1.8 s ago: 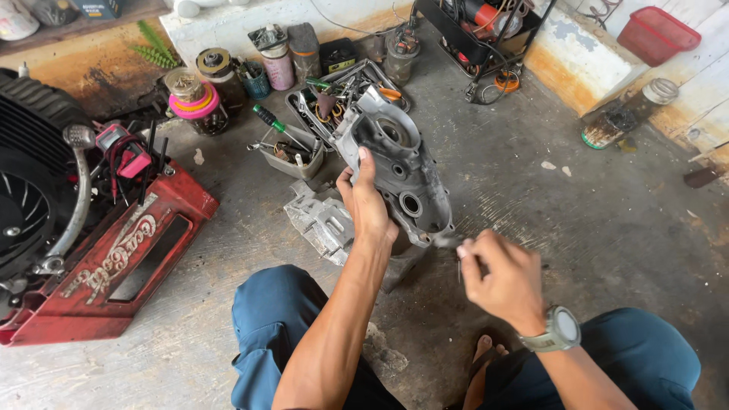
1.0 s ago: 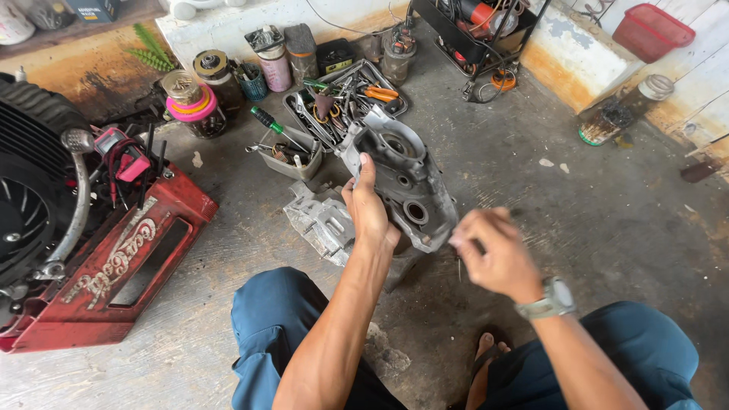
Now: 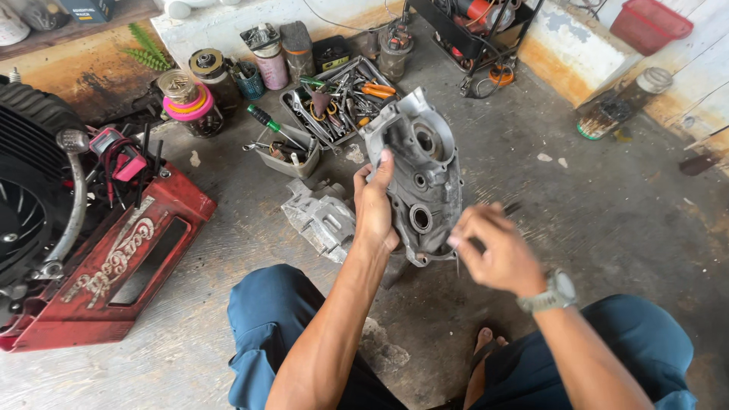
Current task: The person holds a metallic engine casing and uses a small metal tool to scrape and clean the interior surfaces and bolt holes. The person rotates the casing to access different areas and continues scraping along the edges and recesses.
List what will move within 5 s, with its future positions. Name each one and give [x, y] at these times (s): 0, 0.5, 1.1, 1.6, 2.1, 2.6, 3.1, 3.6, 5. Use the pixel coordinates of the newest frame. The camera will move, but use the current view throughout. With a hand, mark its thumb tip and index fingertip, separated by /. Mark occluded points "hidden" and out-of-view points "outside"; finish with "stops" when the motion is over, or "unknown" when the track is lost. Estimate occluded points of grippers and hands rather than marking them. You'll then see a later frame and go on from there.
silver metal engine casing half: [415, 177] [452, 142] [462, 139] [463, 136] [448, 133] [414, 124] [414, 123] [430, 118] [478, 142]
small dark wire brush: [490, 221] [466, 226] [475, 224] [460, 236] [439, 243] [459, 239] [462, 239] [445, 211] hidden
left hand: [385, 150]/[379, 163] [440, 176]/[411, 143] [449, 186]/[421, 150] [435, 176]/[415, 142] [409, 166]/[396, 135] [353, 145]/[355, 122] [353, 157]/[351, 135] [381, 172]/[368, 134] [426, 195]/[413, 148]
right hand: [455, 238]/[466, 244] [435, 252]/[428, 249] [439, 248]/[434, 244] [434, 249]/[432, 242] [437, 243]/[434, 237] [458, 241]/[454, 241] [460, 244]/[466, 248] [453, 220]/[452, 225] [450, 236]/[451, 237]

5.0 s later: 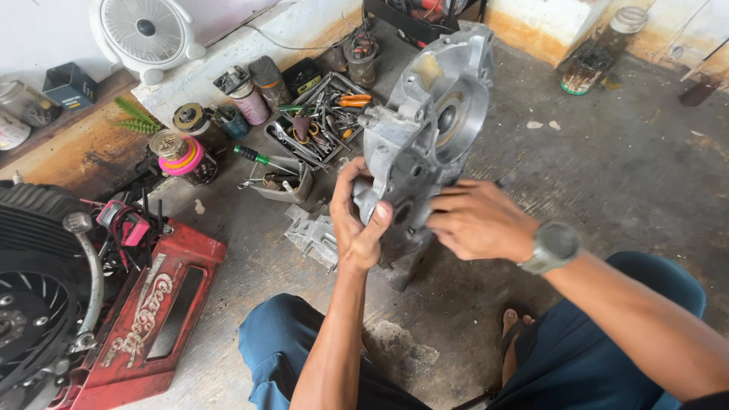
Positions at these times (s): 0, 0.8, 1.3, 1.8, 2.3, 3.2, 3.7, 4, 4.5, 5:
silver metal engine casing half: [424, 142] [430, 131] [429, 132] [424, 138] [406, 146] [420, 167] [413, 183] [410, 197] [414, 188] [415, 185]
small dark wire brush: hidden [470, 204] [448, 221] [428, 236] [515, 175] [445, 182] [450, 190] [448, 198] [440, 205] [445, 196]
left hand: [383, 204]/[369, 161] [404, 208]/[375, 163] [414, 212]/[380, 163] [397, 207]/[372, 165] [332, 190]/[344, 160] [355, 186]/[367, 162] [374, 174]/[372, 173] [389, 178]/[380, 180] [387, 180]/[378, 172] [376, 181]/[376, 175]
right hand: [431, 233]/[435, 232] [430, 223]/[428, 221] [421, 235]/[418, 236] [436, 250]/[433, 254] [515, 181]/[508, 180] [454, 200]/[450, 202] [454, 213]/[448, 206] [451, 212]/[452, 217] [439, 219]/[443, 216] [444, 209]/[445, 207]

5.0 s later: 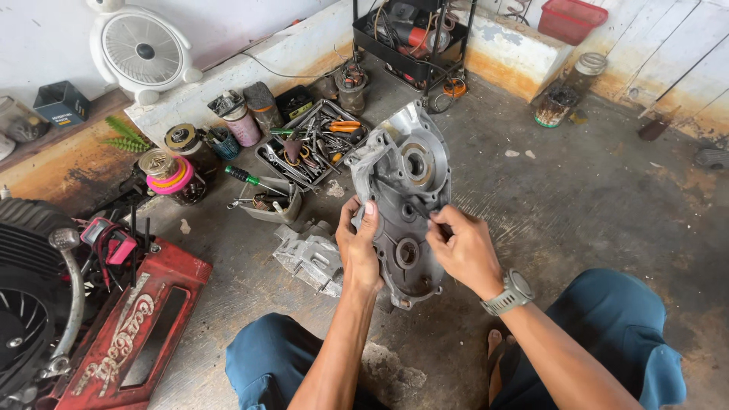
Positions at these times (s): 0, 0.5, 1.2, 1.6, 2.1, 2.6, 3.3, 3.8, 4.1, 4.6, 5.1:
small dark wire brush: [432, 216] [436, 218] [428, 229] [433, 226] [437, 232] [426, 228] [427, 230] [425, 211] [416, 228] [420, 236] [437, 215]
left hand: [369, 201]/[368, 195] [373, 203]/[366, 193] [369, 210]/[368, 200] [372, 208]/[370, 195] [376, 214]/[371, 198] [376, 212]/[373, 195] [368, 212]/[365, 199] [374, 205]/[367, 195] [388, 211]/[370, 197] [385, 212]/[366, 197] [389, 216]/[376, 196]
right hand: [431, 229]/[432, 227] [435, 236]/[435, 236] [431, 239]/[432, 236] [436, 237]/[437, 235] [431, 255]/[435, 261] [424, 249]/[427, 253] [427, 252]/[429, 258] [428, 234]/[431, 236] [422, 242]/[420, 241] [423, 249]/[419, 248] [438, 233]/[438, 241]

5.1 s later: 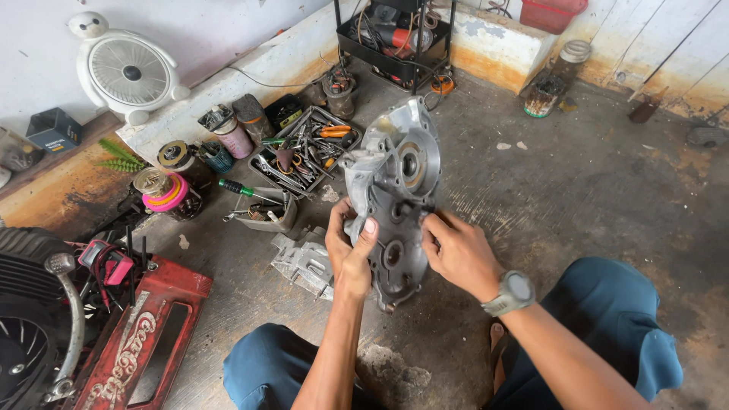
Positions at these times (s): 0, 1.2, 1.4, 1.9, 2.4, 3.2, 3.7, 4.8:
silver metal engine casing half: [394, 199] [398, 201] [401, 200] [406, 182] [404, 180] [397, 175] [398, 178] [395, 170]
small dark wire brush: [424, 213] [469, 215] [465, 213] [464, 229] [445, 237] [423, 254] [425, 253] [413, 245]
left hand: [372, 217]/[361, 198] [395, 228]/[372, 203] [397, 230]/[373, 204] [407, 236]/[376, 202] [399, 234]/[369, 201] [394, 231]/[362, 197] [398, 234]/[364, 198] [392, 240]/[355, 196]
right hand: [426, 231]/[427, 238] [429, 235]/[429, 236] [428, 240]/[426, 238] [421, 243]/[418, 248] [411, 265]/[408, 267] [422, 263]/[414, 266] [418, 270]/[412, 275] [413, 261]/[411, 262]

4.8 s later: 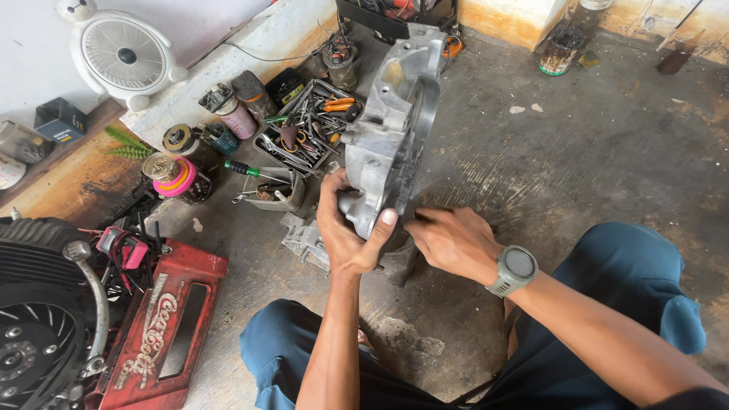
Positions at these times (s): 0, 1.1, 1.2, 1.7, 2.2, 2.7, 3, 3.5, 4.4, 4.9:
silver metal engine casing half: [392, 141] [335, 155] [335, 154] [349, 166] [363, 217] [373, 215] [385, 222] [411, 216] [427, 203] [432, 200]
small dark wire brush: [417, 219] [435, 239] [431, 238] [475, 173] [514, 212] [545, 216] hidden hidden hidden hidden
small red-handled screwdriver: hidden hidden hidden [485, 233] [485, 233] [492, 233] [475, 204] [436, 397] [388, 344] [404, 336]
left hand: [392, 215]/[352, 172] [305, 195]/[293, 164] [305, 194]/[293, 164] [307, 206]/[310, 182] [350, 248]/[325, 227] [347, 252]/[332, 221] [347, 250]/[355, 229] [379, 242]/[378, 223] [385, 230]/[389, 208] [388, 229]/[391, 217]
right hand: [417, 235]/[416, 236] [436, 240]/[448, 253] [436, 242]/[442, 251] [473, 180]/[477, 174] [511, 229]/[518, 225] [497, 243]/[508, 222] [477, 170]/[482, 161] [506, 219]/[523, 202] [474, 304]/[484, 303] [471, 306]/[473, 309]

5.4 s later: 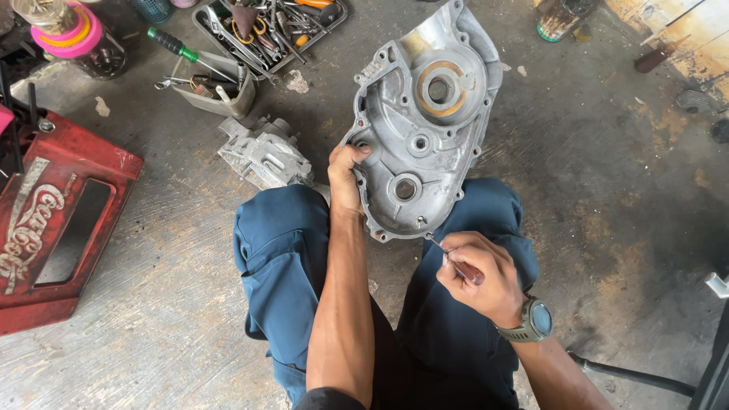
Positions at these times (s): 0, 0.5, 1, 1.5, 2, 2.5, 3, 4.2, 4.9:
small red-handled screwdriver: [458, 261] [454, 250] [450, 256] [445, 252] [448, 260] [445, 259] [441, 253] [464, 250] [474, 248]
left hand: [365, 153]/[369, 147] [365, 153]/[367, 148] [366, 153]/[368, 147] [365, 154]/[361, 154] [364, 155]/[357, 157] [364, 156]/[362, 150] [366, 152]/[371, 138] [364, 155]/[360, 153] [363, 155]/[360, 155]
right hand: [446, 249]/[447, 253] [444, 248]/[447, 246] [442, 255]/[443, 248] [448, 265]/[458, 251] [454, 279]/[457, 274] [444, 271]/[445, 266] [441, 262]/[441, 252] [452, 256]/[468, 251] [462, 257]/[476, 251]

